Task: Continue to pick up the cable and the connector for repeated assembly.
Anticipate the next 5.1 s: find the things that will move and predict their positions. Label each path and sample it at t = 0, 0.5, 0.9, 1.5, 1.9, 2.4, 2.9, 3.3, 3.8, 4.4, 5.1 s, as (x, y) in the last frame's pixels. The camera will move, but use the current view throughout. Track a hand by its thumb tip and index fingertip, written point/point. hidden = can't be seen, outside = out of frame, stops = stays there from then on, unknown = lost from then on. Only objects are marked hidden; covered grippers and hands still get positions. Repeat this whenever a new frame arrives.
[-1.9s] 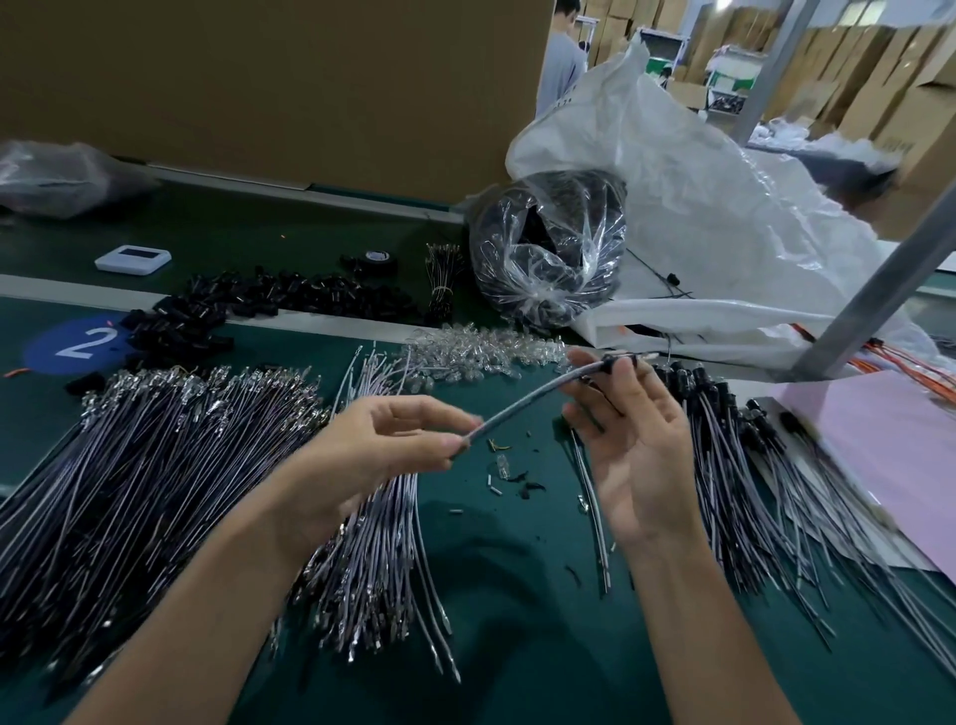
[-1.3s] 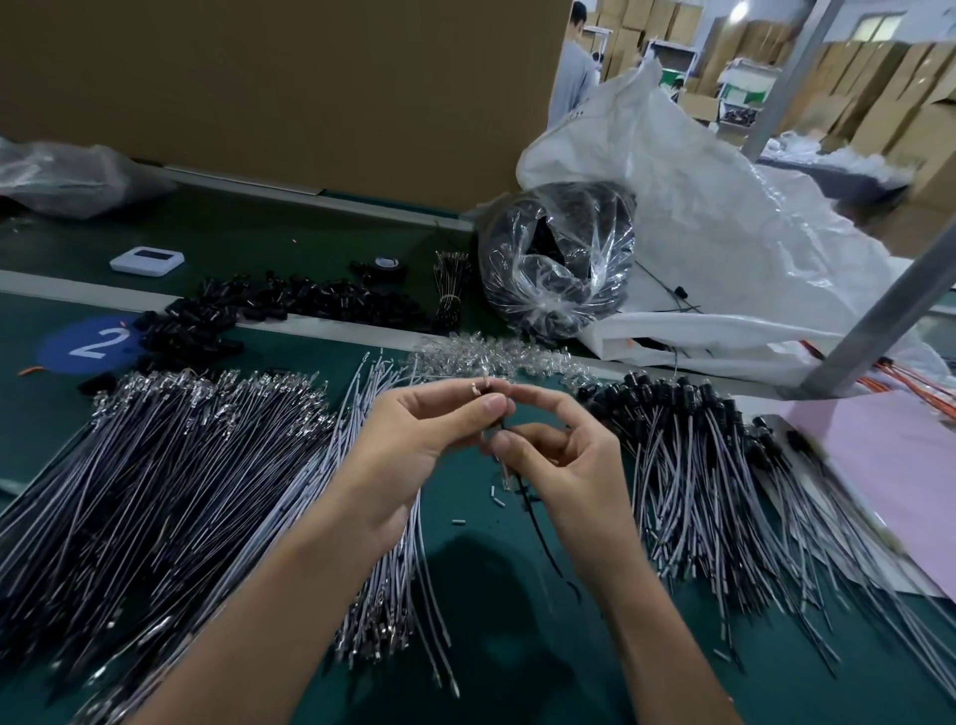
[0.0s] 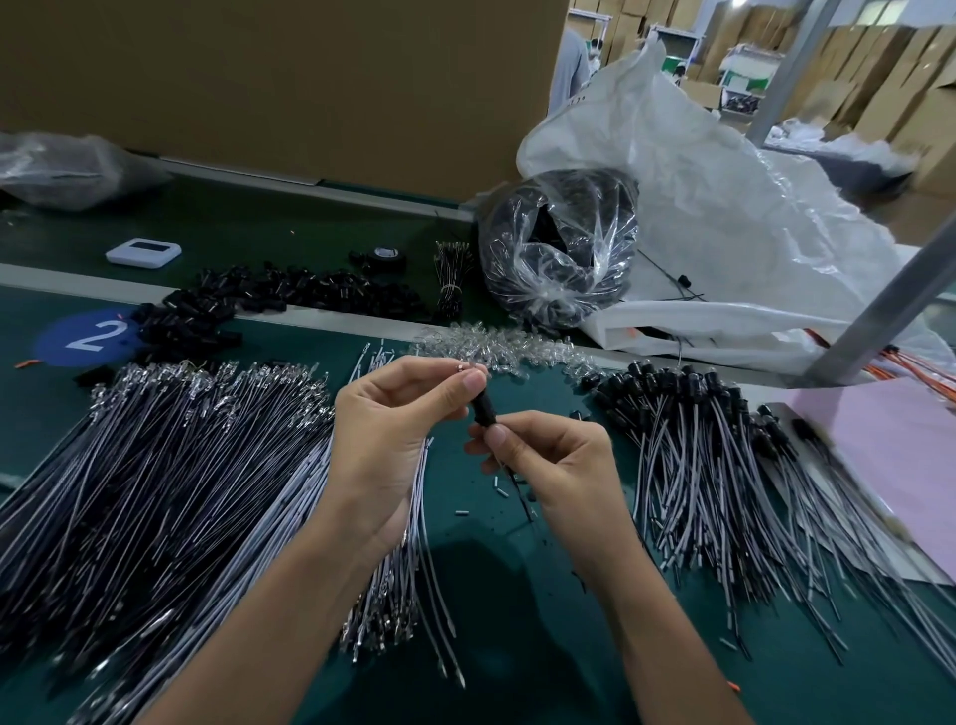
two-wire cable with black socket: (493, 433) (489, 431) (485, 429) (488, 423) (490, 423) (496, 423) (510, 402) (512, 401) (451, 463) (428, 481) (448, 473)
small clear plastic insert: (512, 470) (512, 470) (512, 470) (512, 470) (512, 470) (512, 470) (512, 470) (512, 470) (512, 470) (514, 470) (527, 425)
left hand: (486, 385)/(476, 371) (476, 386)/(468, 372) (487, 391)/(476, 376) (483, 396)/(466, 399) (481, 394)/(462, 402) (509, 409)/(497, 383) (521, 415)/(530, 379) (522, 419)/(525, 365) (457, 377)/(464, 361) (455, 404)/(451, 394) (492, 422)/(485, 395)
right hand: (485, 432)/(473, 429) (487, 432)/(475, 425) (485, 438)/(476, 430) (474, 433)/(472, 429) (476, 433)/(474, 416) (490, 428)/(485, 425) (498, 418)/(498, 428) (494, 426)/(493, 438) (539, 385)/(507, 410) (495, 444)/(510, 432) (511, 435)/(520, 429)

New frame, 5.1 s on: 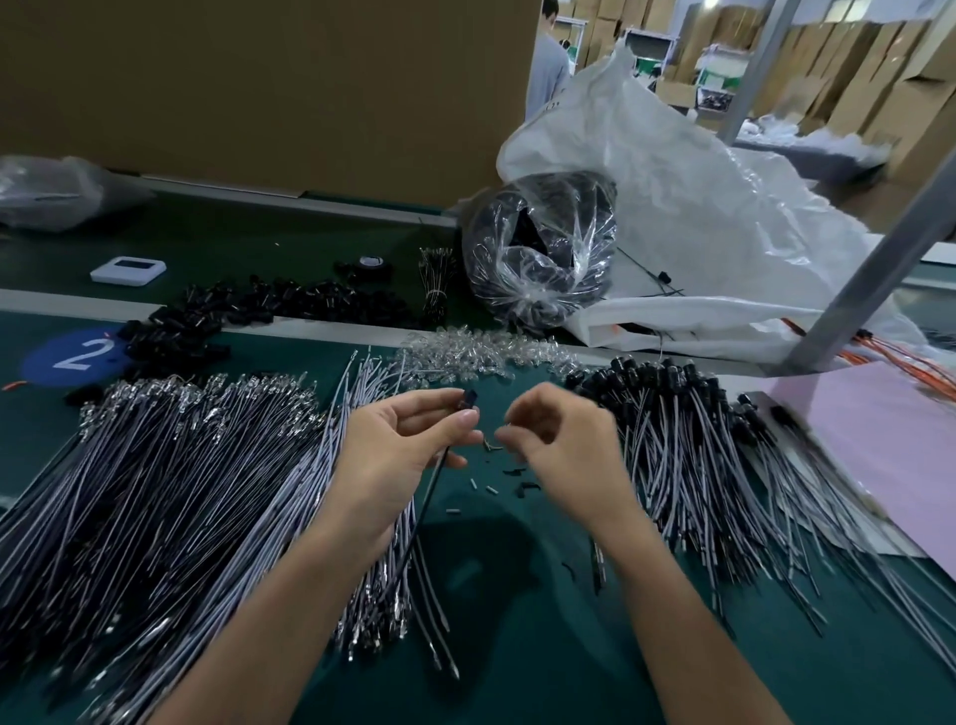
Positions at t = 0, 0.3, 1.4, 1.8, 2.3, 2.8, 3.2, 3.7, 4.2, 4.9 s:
two-wire cable with black socket: (436, 472) (446, 478) (530, 444) (751, 414) hidden hidden hidden hidden hidden hidden
small clear plastic insert: (512, 422) (516, 398) hidden hidden hidden hidden hidden hidden hidden hidden
black wire with metal terminal: hidden hidden hidden hidden hidden (253, 388) (431, 465) (420, 467) (453, 451) (563, 407)
gray wire with metal terminal: hidden hidden hidden hidden hidden (411, 493) (472, 433) (518, 396) (464, 438) (567, 392)
left hand: (476, 420)/(469, 395) (497, 433)/(499, 408) (531, 459)/(533, 449) (363, 391)/(364, 376) (192, 461)/(180, 436) (240, 398)/(252, 382) (426, 388)/(427, 384) (454, 398)/(459, 398) (472, 437)/(479, 438) (416, 380)/(410, 375)
right hand: (498, 433)/(506, 427) (517, 396)/(519, 390) (527, 432)/(521, 434) (758, 344)/(743, 361) (399, 433)/(412, 453) (400, 444)/(409, 465) (456, 405)/(453, 417) (504, 408)/(507, 397) (471, 448)/(467, 434) (554, 393)/(556, 388)

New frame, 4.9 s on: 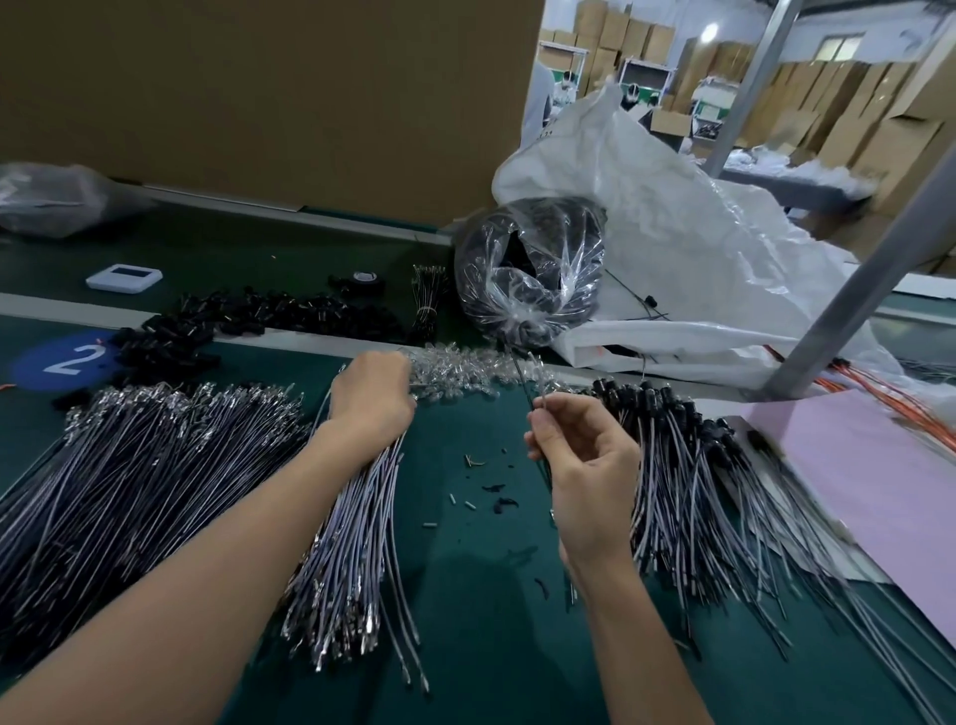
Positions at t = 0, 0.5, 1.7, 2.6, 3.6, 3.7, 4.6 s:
black wire with metal terminal: (539, 426) (516, 422) (520, 425) (518, 418) (506, 417) (505, 418) (518, 416)
gray wire with metal terminal: (544, 411) (526, 402) (524, 404) (526, 399) (516, 401) (515, 402) (531, 404)
black socket connector: hidden hidden hidden (408, 330) (439, 396) stops
left hand: (402, 395)/(396, 389) (433, 392)/(440, 380) (384, 344)/(382, 348) (399, 323)/(414, 314) (431, 399)/(433, 376) stops

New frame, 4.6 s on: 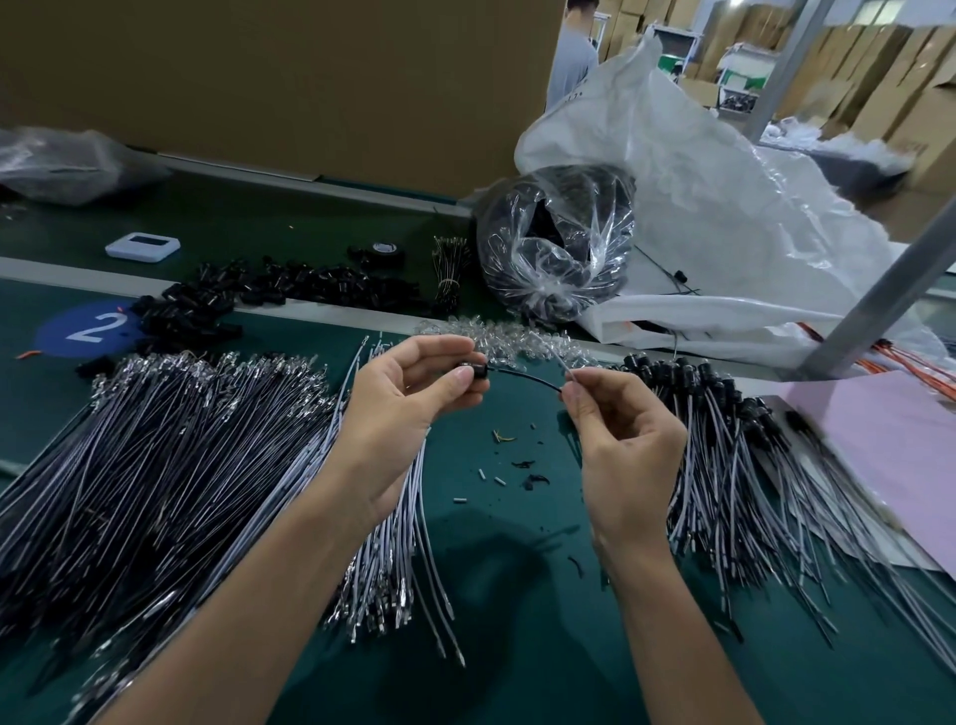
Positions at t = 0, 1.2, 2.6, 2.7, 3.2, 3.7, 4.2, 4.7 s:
black wire with metal terminal: (556, 389) (533, 404) (565, 451) (570, 452) (549, 436) (540, 426) (533, 405) (508, 387)
gray wire with metal terminal: (569, 377) (541, 382) (545, 377) (550, 378) (549, 378) (525, 387) (527, 385) (503, 373)
black socket connector: (475, 371) (496, 390) (521, 391) (524, 393) (495, 371) (476, 359) (499, 374) (509, 395)
left hand: (467, 375)/(472, 347) (504, 407)/(503, 374) (513, 395)/(517, 371) (511, 401)/(519, 374) (488, 371)/(492, 353) (464, 357)/(469, 343) (488, 373)/(494, 359) (503, 392)/(501, 377)
right hand: (566, 383)/(568, 374) (542, 392)/(542, 386) (538, 393)/(543, 385) (540, 392)/(545, 384) (546, 385)/(543, 388) (540, 390)/(535, 398) (538, 389)/(537, 388) (508, 408)/(520, 374)

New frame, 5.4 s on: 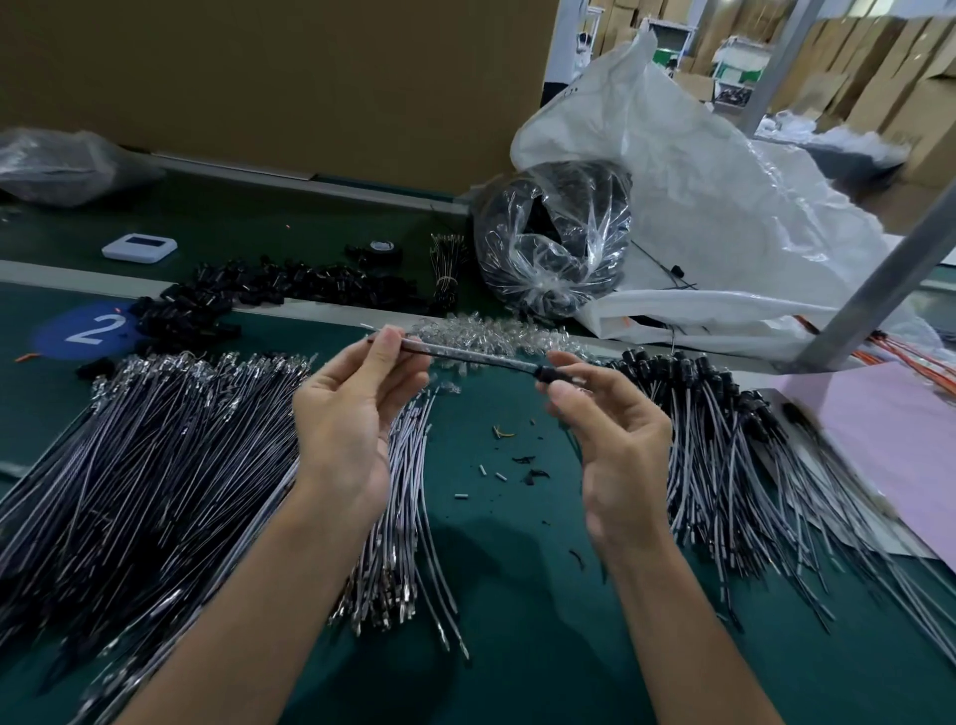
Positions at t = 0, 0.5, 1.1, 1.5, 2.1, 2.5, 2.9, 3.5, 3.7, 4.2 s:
black wire with metal terminal: (475, 360) (551, 475) (534, 483) (531, 479) (534, 482) (529, 472) (516, 469) (511, 475) (511, 475) (516, 498)
gray wire with metal terminal: (471, 354) (545, 463) (529, 473) (528, 476) (522, 477) (521, 480) hidden hidden hidden (510, 491)
black socket connector: (551, 375) (525, 384) (505, 392) (491, 393) (487, 392) stops
left hand: (401, 341)/(413, 341) (514, 383)/(518, 372) (511, 384)/(513, 367) (477, 357)/(486, 339) (471, 361)/(480, 345) (475, 361)/(484, 343) (476, 362)/(486, 347) (470, 361)/(478, 347) (468, 362)/(479, 349) (493, 370)/(494, 361)
right hand: (546, 390)/(557, 371) (529, 396)/(531, 367) (498, 416)/(489, 419) (490, 418)/(487, 423) (493, 419)/(498, 413) (492, 413)/(492, 412) (489, 415)/(488, 413) (483, 419)/(487, 415) (481, 421)/(485, 415) (477, 418)/(472, 411)

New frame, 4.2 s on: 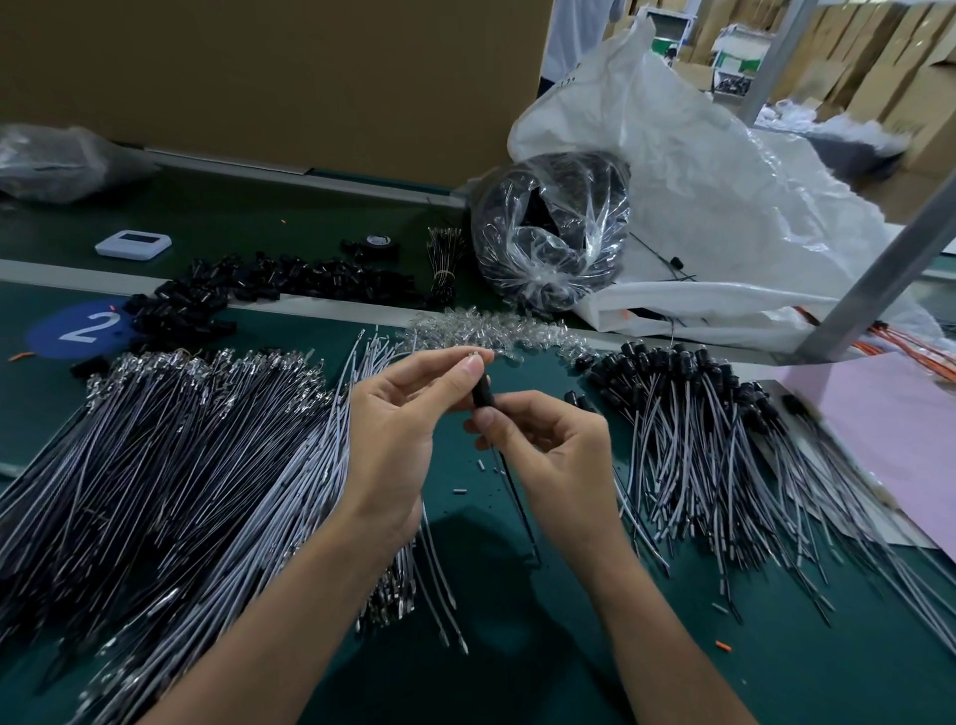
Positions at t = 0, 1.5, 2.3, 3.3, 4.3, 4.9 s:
gray wire with metal terminal: (508, 486) hidden (526, 477) (525, 475) hidden (502, 495)
black socket connector: (481, 390) (505, 374) (509, 376) (500, 367) (520, 370) (485, 355)
left hand: (490, 364)/(490, 355) (523, 395)/(537, 368) (523, 399)/(538, 374) (518, 387)/(532, 352) (530, 396)/(535, 371) (504, 370)/(512, 378)
right hand: (475, 413)/(469, 406) (494, 408)/(486, 383) (508, 394)/(500, 378) (498, 402)/(492, 399) (504, 396)/(495, 399) (473, 418)/(467, 413)

